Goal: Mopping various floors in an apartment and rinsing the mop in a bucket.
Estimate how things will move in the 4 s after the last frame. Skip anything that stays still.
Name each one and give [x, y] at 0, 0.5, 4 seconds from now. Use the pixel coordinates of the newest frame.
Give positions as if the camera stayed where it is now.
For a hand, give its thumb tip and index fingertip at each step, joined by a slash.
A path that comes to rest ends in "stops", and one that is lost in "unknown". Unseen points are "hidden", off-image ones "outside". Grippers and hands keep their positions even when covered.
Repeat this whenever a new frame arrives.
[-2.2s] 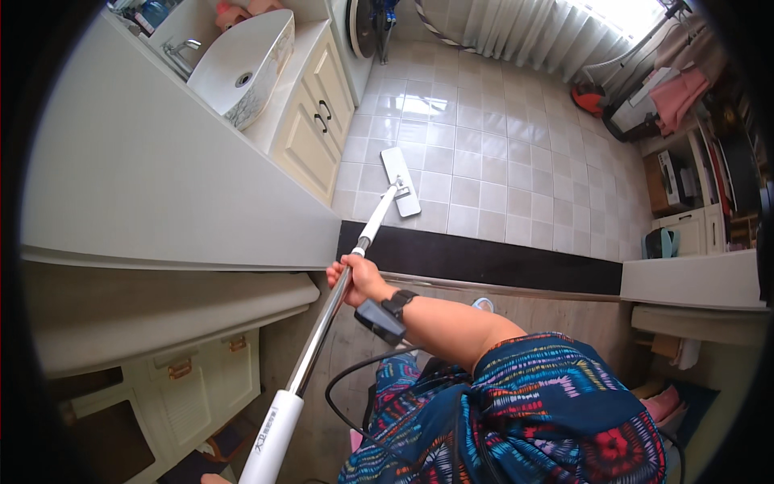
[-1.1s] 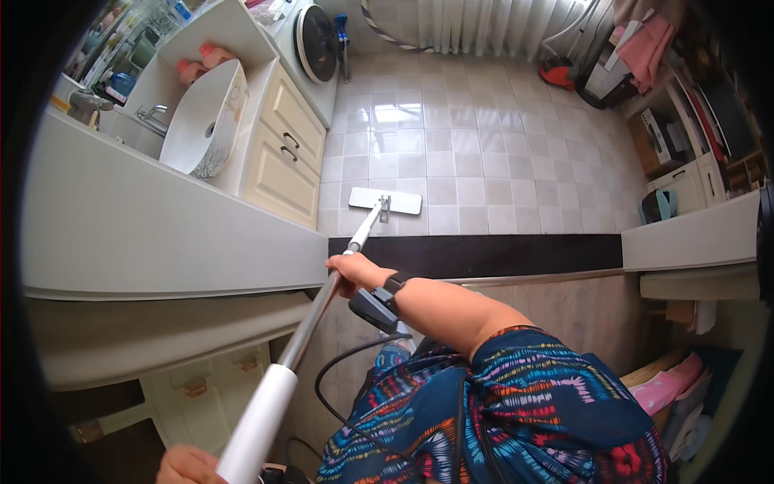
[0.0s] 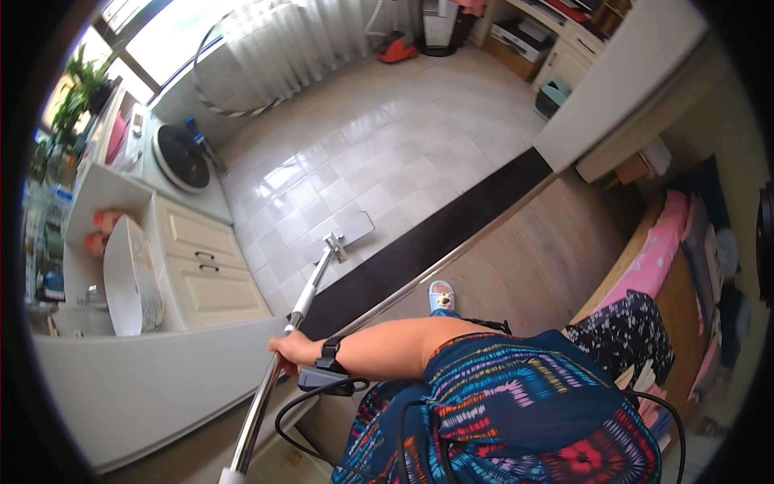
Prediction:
white flat mop with metal pole: [296, 319] [403, 267] [316, 405]
right hand: [268, 342]/[279, 351] [363, 270]/[365, 284] [309, 415]/[310, 417]

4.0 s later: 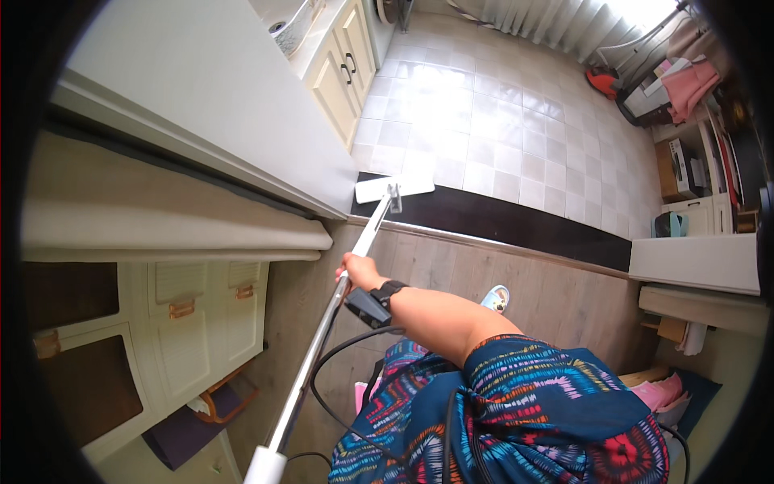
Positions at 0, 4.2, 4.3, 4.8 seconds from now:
white flat mop with metal pole: [360, 249] [652, 295] [651, 295] [617, 282]
right hand: [345, 253]/[341, 256] [621, 256]/[615, 248] [622, 251]/[616, 241] [555, 234]/[553, 232]

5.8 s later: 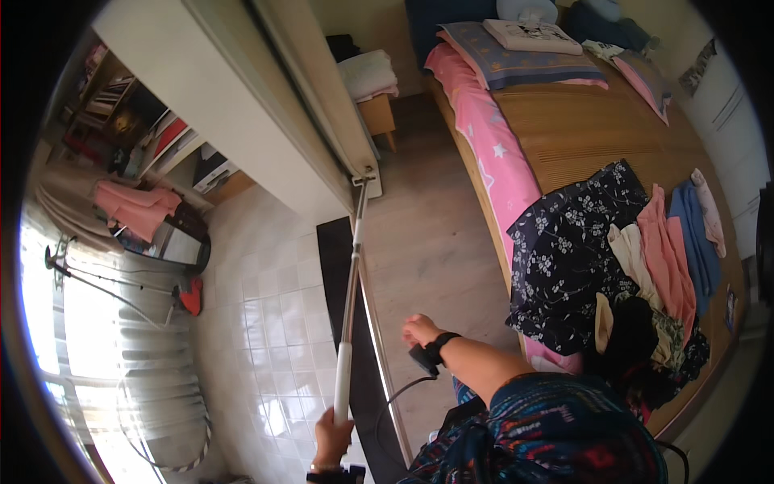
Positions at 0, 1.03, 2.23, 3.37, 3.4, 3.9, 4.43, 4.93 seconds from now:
white flat mop with metal pole: [357, 248] [373, 353] [423, 172] [390, 271] [387, 275] [392, 180] [399, 179] [409, 209]
left hand: [351, 419]/[347, 415] outside [440, 334]/[440, 325] [343, 450]/[345, 450] [339, 456]/[342, 457] [361, 338]/[357, 347] [364, 338]/[359, 341] [364, 370]/[356, 366]
right hand: [404, 325]/[404, 317] [427, 362]/[425, 360] [416, 275]/[415, 283] [362, 350]/[361, 355] [360, 355]/[359, 359] [374, 256]/[373, 258] [381, 249]/[381, 254] [374, 295]/[375, 296]

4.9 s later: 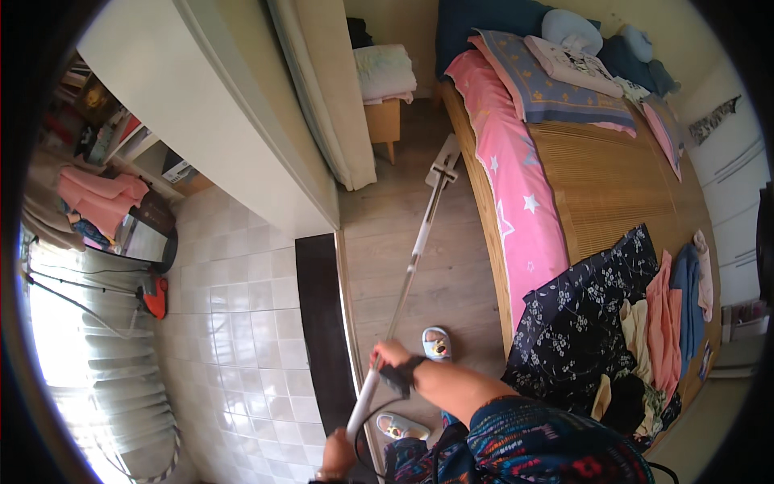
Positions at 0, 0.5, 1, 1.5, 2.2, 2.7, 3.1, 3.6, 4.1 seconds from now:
white flat mop with metal pole: [415, 258] [436, 198] [416, 345] [410, 372] [429, 383] [413, 467] [390, 479] [389, 402] [415, 321]
left hand: [359, 440]/[349, 434] [386, 353]/[377, 347] outside outside outside outside outside outside outside
right hand: [367, 353]/[367, 353] [408, 269]/[407, 274] [367, 424]/[372, 435] [380, 410]/[382, 410] [398, 417]/[400, 424] [358, 473]/[356, 472] [343, 478]/[341, 477] [358, 410]/[357, 416] [400, 306]/[403, 316]

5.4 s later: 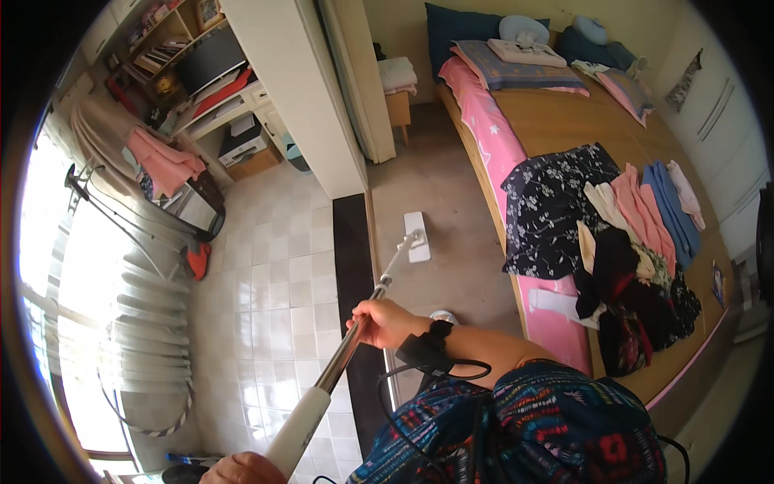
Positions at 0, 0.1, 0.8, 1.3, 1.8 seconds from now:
white flat mop with metal pole: [385, 282] [387, 234] [407, 126] [399, 125] [381, 177]
left hand: outside [305, 464]/[287, 461] [392, 148]/[368, 158] [430, 174]/[424, 161] [394, 270]/[384, 272]
right hand: [355, 304]/[360, 308] [361, 270]/[365, 273] [390, 172]/[396, 175] [399, 158]/[402, 163] [376, 214]/[379, 222]

